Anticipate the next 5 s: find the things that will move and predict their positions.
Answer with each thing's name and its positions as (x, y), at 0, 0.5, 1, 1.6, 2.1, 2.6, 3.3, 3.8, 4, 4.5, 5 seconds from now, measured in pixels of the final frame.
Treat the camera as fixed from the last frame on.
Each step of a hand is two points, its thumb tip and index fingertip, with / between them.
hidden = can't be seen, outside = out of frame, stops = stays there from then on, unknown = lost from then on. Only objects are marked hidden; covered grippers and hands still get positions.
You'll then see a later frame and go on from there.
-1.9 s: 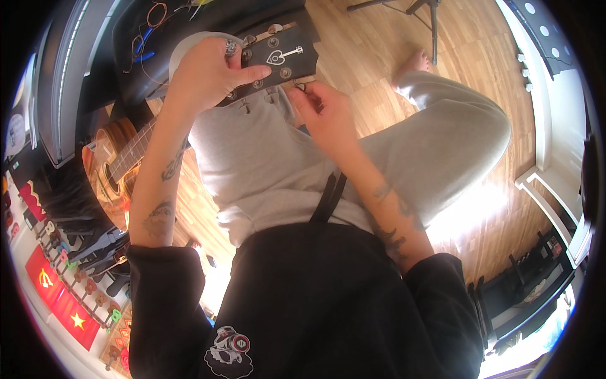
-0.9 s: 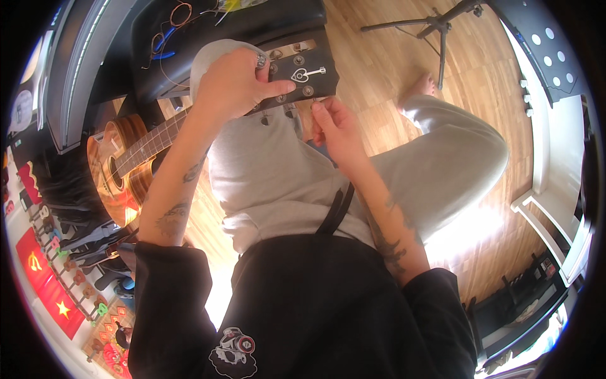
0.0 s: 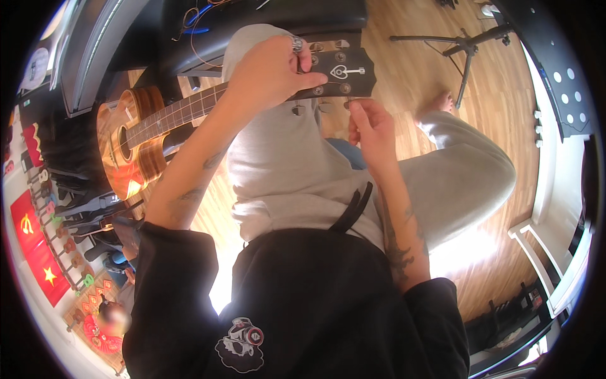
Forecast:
wooden acoustic guitar: (182, 112) (183, 111) (205, 106) (195, 112) (149, 118) (156, 111) (257, 86) (281, 75) (279, 72) (295, 69) (218, 106)
metal tuning peg: (350, 104) (350, 106) (350, 105) (351, 108) (353, 112) (359, 118) (355, 113) (350, 109) stops
left hand: (321, 83)/(295, 75) (304, 77)/(289, 41) (269, 78)/(250, 74) (251, 91)/(239, 69) (246, 98)/(234, 83) (243, 103)/(249, 93) (226, 104)/(276, 94) (241, 93)/(295, 85) (252, 91)/(306, 85) (270, 86)/(325, 87) (275, 82)/(333, 85)
right hand: (355, 103)/(348, 113) (363, 100)/(342, 123) (361, 96)/(345, 119) (362, 99)/(345, 121) (365, 101)/(348, 125) (369, 108)/(350, 132) (369, 105)/(348, 128) (363, 101)/(340, 121) (363, 102)/(339, 123) (346, 105)/(347, 114) (358, 105)/(344, 121)

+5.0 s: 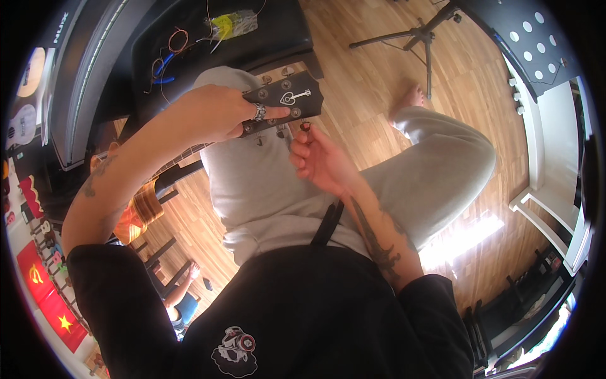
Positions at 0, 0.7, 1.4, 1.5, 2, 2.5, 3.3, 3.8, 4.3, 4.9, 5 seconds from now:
wooden acoustic guitar: (189, 152) (192, 151) (189, 152) (189, 151) (239, 107) (203, 141) (136, 173) (137, 173) (138, 172) (149, 165) (150, 164)
left hand: (234, 121)/(285, 112) (234, 121)/(285, 113) (232, 121)/(278, 115) (232, 121)/(277, 115) (224, 130)/(258, 118) (213, 144)/(230, 124) (210, 153)/(216, 133) (212, 150)/(216, 134) (213, 146)/(214, 137) (220, 136)/(213, 135) (227, 128)/(218, 130)

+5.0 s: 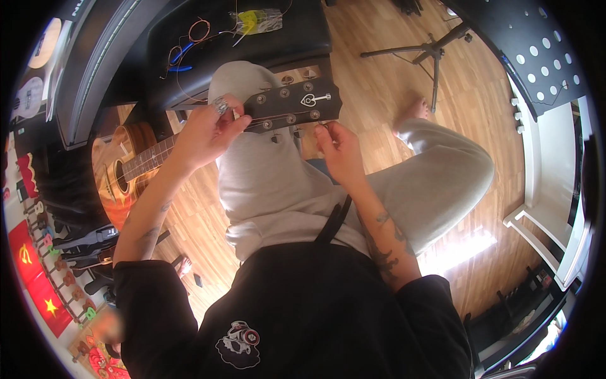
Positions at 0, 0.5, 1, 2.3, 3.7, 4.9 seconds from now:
wooden acoustic guitar: (163, 150) (183, 144) (180, 141) (175, 143) (185, 141) (155, 153)
left hand: (245, 122)/(236, 122) (288, 107)/(262, 105) (298, 110)/(279, 90) (289, 108)/(274, 88) (287, 111)/(269, 91) (232, 122)/(212, 125)

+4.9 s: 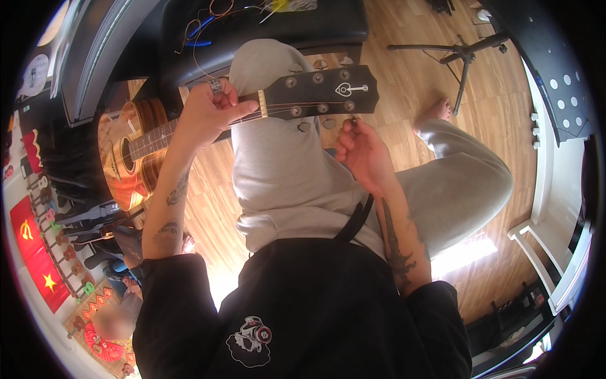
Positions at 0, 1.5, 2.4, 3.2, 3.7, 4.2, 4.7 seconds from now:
metal tuning peg: (354, 121) (361, 119) (356, 120) (356, 119) (369, 114) (369, 115) (364, 120)
left hand: (255, 106)/(233, 107) (267, 103)/(256, 89) (255, 110)/(254, 108) (254, 110)/(246, 111) (268, 108)/(262, 102) (272, 107)/(268, 99) (262, 106)/(257, 101)
right hand: (362, 120)/(349, 130) (370, 114)/(355, 131) (366, 118)/(349, 133) (353, 124)/(359, 122) (366, 119)/(363, 124) (374, 118)/(355, 121) (364, 117)/(356, 132)

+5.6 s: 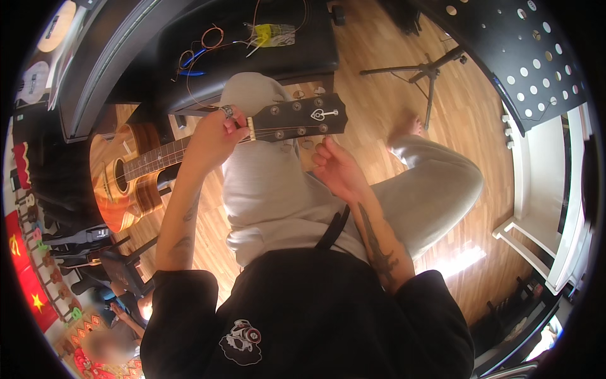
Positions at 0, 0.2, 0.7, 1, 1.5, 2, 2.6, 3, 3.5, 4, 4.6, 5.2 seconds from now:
wooden acoustic guitar: (172, 153) (171, 156) (141, 166) (171, 154) (174, 152) (176, 150) (181, 150) (184, 148) (205, 137) (204, 134) (197, 139) (191, 142)
left hand: (246, 132)/(242, 129) (240, 133)/(235, 124) (191, 132)/(186, 125) (234, 143)/(233, 139) (240, 140)/(240, 133) (231, 149)/(229, 141) (232, 162)/(230, 145) (235, 161)/(237, 144) (206, 152)/(208, 143) (204, 149)/(205, 144) (265, 137)/(264, 125) (292, 130)/(293, 123)
right hand: (332, 138)/(326, 144) (320, 143)/(329, 144) (330, 139)/(321, 149) (342, 138)/(323, 151) (341, 136)/(324, 155) (336, 139)/(328, 153) (327, 143)/(320, 154) (328, 143)/(322, 155) (319, 138)/(317, 128) (314, 132)/(313, 127) (314, 131)/(313, 125) (313, 130)/(310, 122)

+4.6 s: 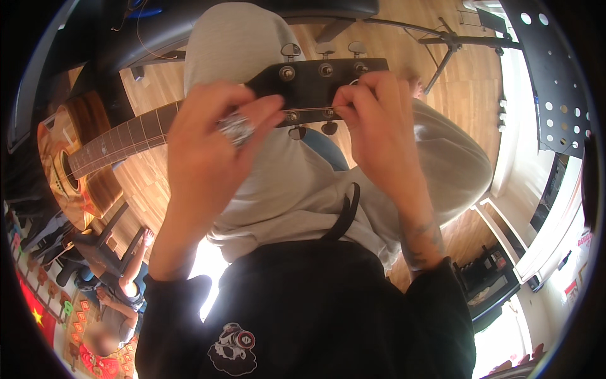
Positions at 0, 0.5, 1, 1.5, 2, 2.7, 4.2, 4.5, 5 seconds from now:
wooden acoustic guitar: (150, 130) (140, 134) (127, 141) (123, 144) stops
left hand: (267, 116)/(269, 99) (313, 107)/(317, 97) (311, 113)/(311, 105) (315, 112)/(307, 106) (303, 111)/(280, 103) (202, 138)/(188, 135) (226, 109)/(212, 105) (232, 107)/(220, 102) (236, 103)/(224, 84)
right hand: (342, 109)/(344, 101) (339, 105)/(340, 95) (335, 105)/(337, 94) (335, 105)/(339, 94) (334, 105)/(338, 96) (332, 108)/(337, 101) (334, 102)/(338, 93) (337, 101)/(340, 94) (372, 115)/(352, 127)

